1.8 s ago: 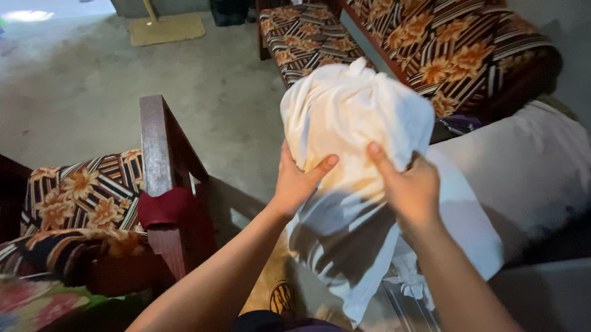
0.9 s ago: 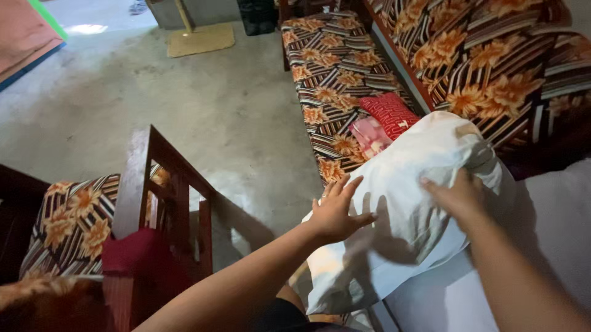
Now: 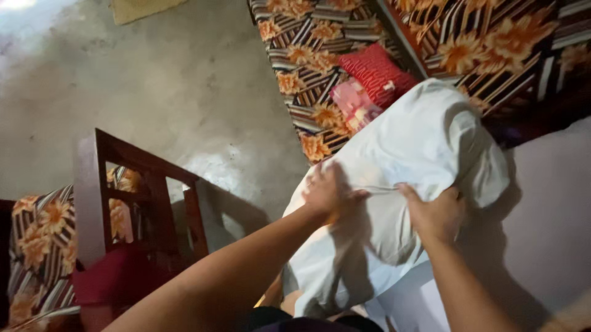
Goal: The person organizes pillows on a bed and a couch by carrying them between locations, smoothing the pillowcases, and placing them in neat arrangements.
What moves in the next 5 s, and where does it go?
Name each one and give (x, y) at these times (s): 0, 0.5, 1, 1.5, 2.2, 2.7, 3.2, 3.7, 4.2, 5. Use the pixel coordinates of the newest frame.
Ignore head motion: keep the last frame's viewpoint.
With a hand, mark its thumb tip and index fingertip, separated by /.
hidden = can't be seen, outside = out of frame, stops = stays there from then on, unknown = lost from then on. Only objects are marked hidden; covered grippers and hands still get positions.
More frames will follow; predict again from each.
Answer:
white pillow: (402, 184) (401, 142) (399, 165) (398, 162) (398, 181) (501, 161) (554, 209) (569, 219) (572, 228) outside
left hand: (365, 197)/(331, 163) (392, 167)/(375, 122) (413, 191)/(405, 154) (418, 187)/(403, 145) (333, 182)/(329, 198) (371, 173)/(385, 182) (468, 199)/(454, 216) (473, 233)/(443, 228) (486, 250)/(474, 235) (528, 228)/(497, 188)
right hand: (405, 189)/(444, 187) (429, 139)/(435, 120) (401, 140)/(423, 118) (397, 139)/(416, 117) (425, 174)/(431, 177) (558, 180)/(552, 165) (554, 235)/outside (508, 231)/(571, 219) (510, 239)/(566, 230) (538, 205)/outside

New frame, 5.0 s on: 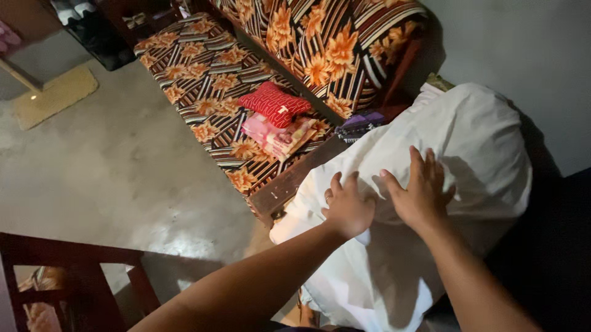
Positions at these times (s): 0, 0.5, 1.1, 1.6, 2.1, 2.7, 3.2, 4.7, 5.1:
white pillow: (420, 180) (436, 177) (439, 161) (438, 159) (435, 161) (448, 165) (436, 252) hidden hidden
left hand: (376, 196)/(353, 171) (397, 209)/(395, 156) (398, 182)/(392, 154) (397, 181)/(391, 152) (394, 178)/(387, 149) (390, 170)/(372, 141) (305, 216)/(279, 186) outside unknown
right hand: (383, 175)/(415, 149) (399, 181)/(422, 167) (400, 173)/(419, 158) (395, 182)/(416, 160) (393, 176)/(415, 158) (383, 176)/(413, 148) (310, 218)/(327, 171) unknown

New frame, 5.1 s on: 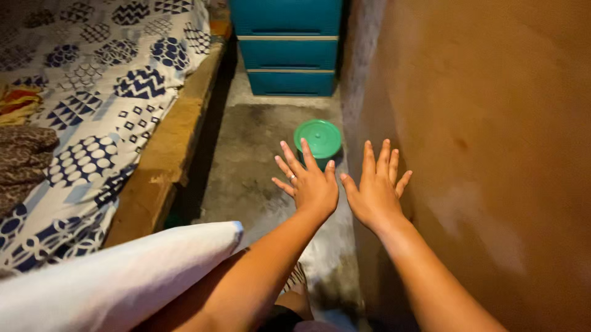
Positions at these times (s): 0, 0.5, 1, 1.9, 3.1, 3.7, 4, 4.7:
yellow pillow: hidden (40, 57) (40, 57) (40, 57) (40, 57) outside outside outside
left hand: (333, 162)/(301, 139) (263, 85)/(235, 71) (222, 71)/(196, 78) (48, 87)/(15, 100) outside outside outside outside
right hand: (342, 178)/(370, 142) (286, 97)/(297, 69) (247, 63)/(234, 39) (67, 78)/(28, 63) outside outside outside outside/(1, 137)

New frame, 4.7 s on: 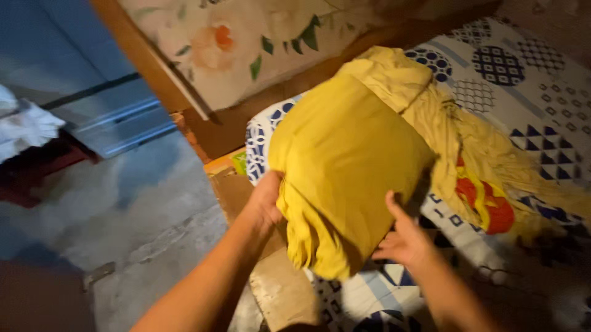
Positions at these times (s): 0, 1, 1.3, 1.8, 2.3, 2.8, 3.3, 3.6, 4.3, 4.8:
yellow pillow: (346, 171) (226, 215) (171, 215) (150, 248) (133, 181) (96, 201) (36, 177) (14, 167) outside outside
left hand: (295, 167)/(313, 163) (145, 233)/(168, 225) (42, 270)/(68, 255) (20, 244)/(20, 244) (6, 184)/(14, 180) outside outside outside outside outside
right hand: (384, 196)/(376, 205) (225, 194)/(229, 186) (166, 214)/(175, 214) (146, 213)/(141, 224) (122, 151)/(132, 139) (54, 152)/(61, 155) outside outside outside outside

